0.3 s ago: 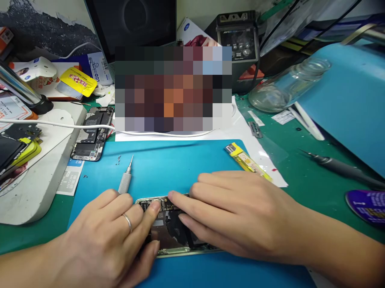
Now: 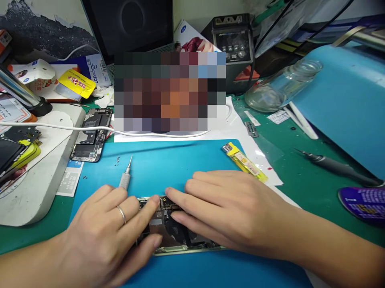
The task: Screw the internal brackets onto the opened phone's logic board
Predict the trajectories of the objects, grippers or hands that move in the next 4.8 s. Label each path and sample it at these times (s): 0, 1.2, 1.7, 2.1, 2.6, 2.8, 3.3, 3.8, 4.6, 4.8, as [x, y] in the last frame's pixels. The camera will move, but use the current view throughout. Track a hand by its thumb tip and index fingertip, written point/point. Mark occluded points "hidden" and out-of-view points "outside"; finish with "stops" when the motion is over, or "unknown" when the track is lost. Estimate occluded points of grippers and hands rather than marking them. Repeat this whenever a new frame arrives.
dark gray precision screwdriver: hidden [198, 206] [223, 186] [205, 177] [216, 179] [221, 184] [189, 227] [187, 220] [189, 209] [191, 205]
right hand: [175, 210]/[172, 198] [195, 193]/[174, 183] [196, 192]/[188, 174] [187, 180]/[184, 156] [188, 183]/[200, 161] [191, 183]/[203, 166] [181, 232]/[180, 244] [177, 228]/[192, 249] [177, 220]/[199, 238] [178, 217]/[211, 231]

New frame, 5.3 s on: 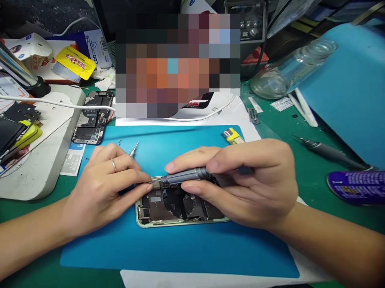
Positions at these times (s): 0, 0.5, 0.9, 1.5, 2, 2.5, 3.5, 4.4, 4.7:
dark gray precision screwdriver: [200, 174] [205, 161] [218, 142] [215, 163] [156, 184] [157, 180] [152, 188] [189, 185] [180, 201]
left hand: [148, 184]/[150, 183] [151, 186]/[151, 171] [143, 177]/[151, 174] [141, 178]/[154, 175] [135, 181]/[150, 179] [148, 199]/[152, 183] [150, 194]/[153, 184] [146, 188]/[155, 191] [146, 187]/[158, 190]
right hand: [179, 189]/[213, 185] [185, 175]/[216, 161] [199, 154]/[230, 119] [201, 177]/[241, 117] unknown

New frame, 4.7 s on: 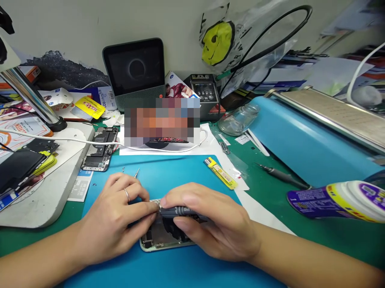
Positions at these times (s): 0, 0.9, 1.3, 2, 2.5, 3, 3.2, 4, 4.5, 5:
dark gray precision screwdriver: [182, 211] [188, 200] [185, 202] [181, 209] [182, 204] [183, 202] [183, 199] [184, 200] [183, 195] [182, 201]
left hand: [152, 209]/[162, 211] [152, 209]/[159, 210] [153, 209]/[157, 212] [152, 207]/[156, 212] [153, 208]/[156, 208] [153, 208]/[155, 209] [153, 207]/[155, 210] [154, 210]/[155, 211] [153, 205]/[155, 208] [152, 207]/[154, 211]
right hand: [180, 222]/[177, 196] [183, 210]/[191, 177] [181, 212]/[190, 180] [179, 219]/[184, 190] [181, 214]/[188, 180] [181, 210]/[191, 176] [180, 209]/[190, 174] [178, 209]/[184, 174] [179, 204]/[187, 168] [177, 211]/[186, 178]

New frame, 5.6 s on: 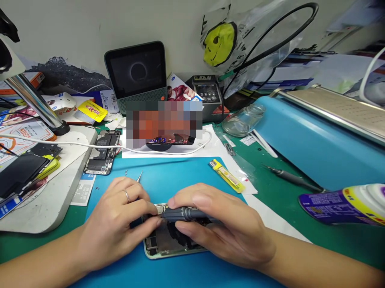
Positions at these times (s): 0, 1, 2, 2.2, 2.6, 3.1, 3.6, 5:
left hand: [157, 214]/[160, 217] [149, 207]/[157, 210] [149, 206]/[159, 207] [149, 206]/[159, 207] [149, 206]/[159, 207] [149, 204]/[159, 207] [148, 205]/[159, 209] [140, 218]/[152, 212]
right hand: [185, 224]/[187, 194] [183, 225]/[185, 200] [187, 225]/[185, 207] [185, 226]/[182, 206] [185, 225]/[182, 209] [186, 225]/[183, 206] [186, 224]/[185, 197] [174, 223]/[170, 196]

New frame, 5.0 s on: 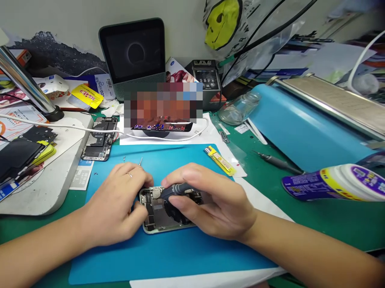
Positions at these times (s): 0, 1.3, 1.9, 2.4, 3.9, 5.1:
dark gray precision screwdriver: [177, 190] [177, 190] [173, 192] [172, 188] [164, 190] [159, 195]
left hand: [138, 200]/[150, 193] [155, 198]/[155, 200] [154, 198]/[155, 199] [146, 187]/[155, 189] [142, 195]/[154, 206] [142, 190]/[158, 201]
right hand: [172, 199]/[170, 169] [174, 200]/[178, 170] [172, 204]/[170, 177] [170, 198]/[169, 170] [164, 198]/[155, 185] [166, 204]/[148, 195]

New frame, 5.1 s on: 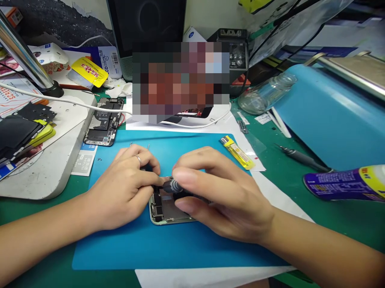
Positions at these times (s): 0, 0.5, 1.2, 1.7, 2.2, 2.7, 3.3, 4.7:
left hand: [149, 179]/[165, 191] [149, 179]/[163, 192] [148, 175]/[161, 188] [148, 177]/[153, 195] [146, 178]/[161, 187] [148, 176]/[162, 188] [151, 176]/[160, 193] unknown
right hand: [182, 196]/[162, 185] [189, 185]/[163, 180] [193, 195]/[170, 188] [190, 197]/[168, 190] [192, 193]/[173, 188] [195, 195]/[172, 191] [191, 201]/[170, 194] [189, 246]/[166, 212]

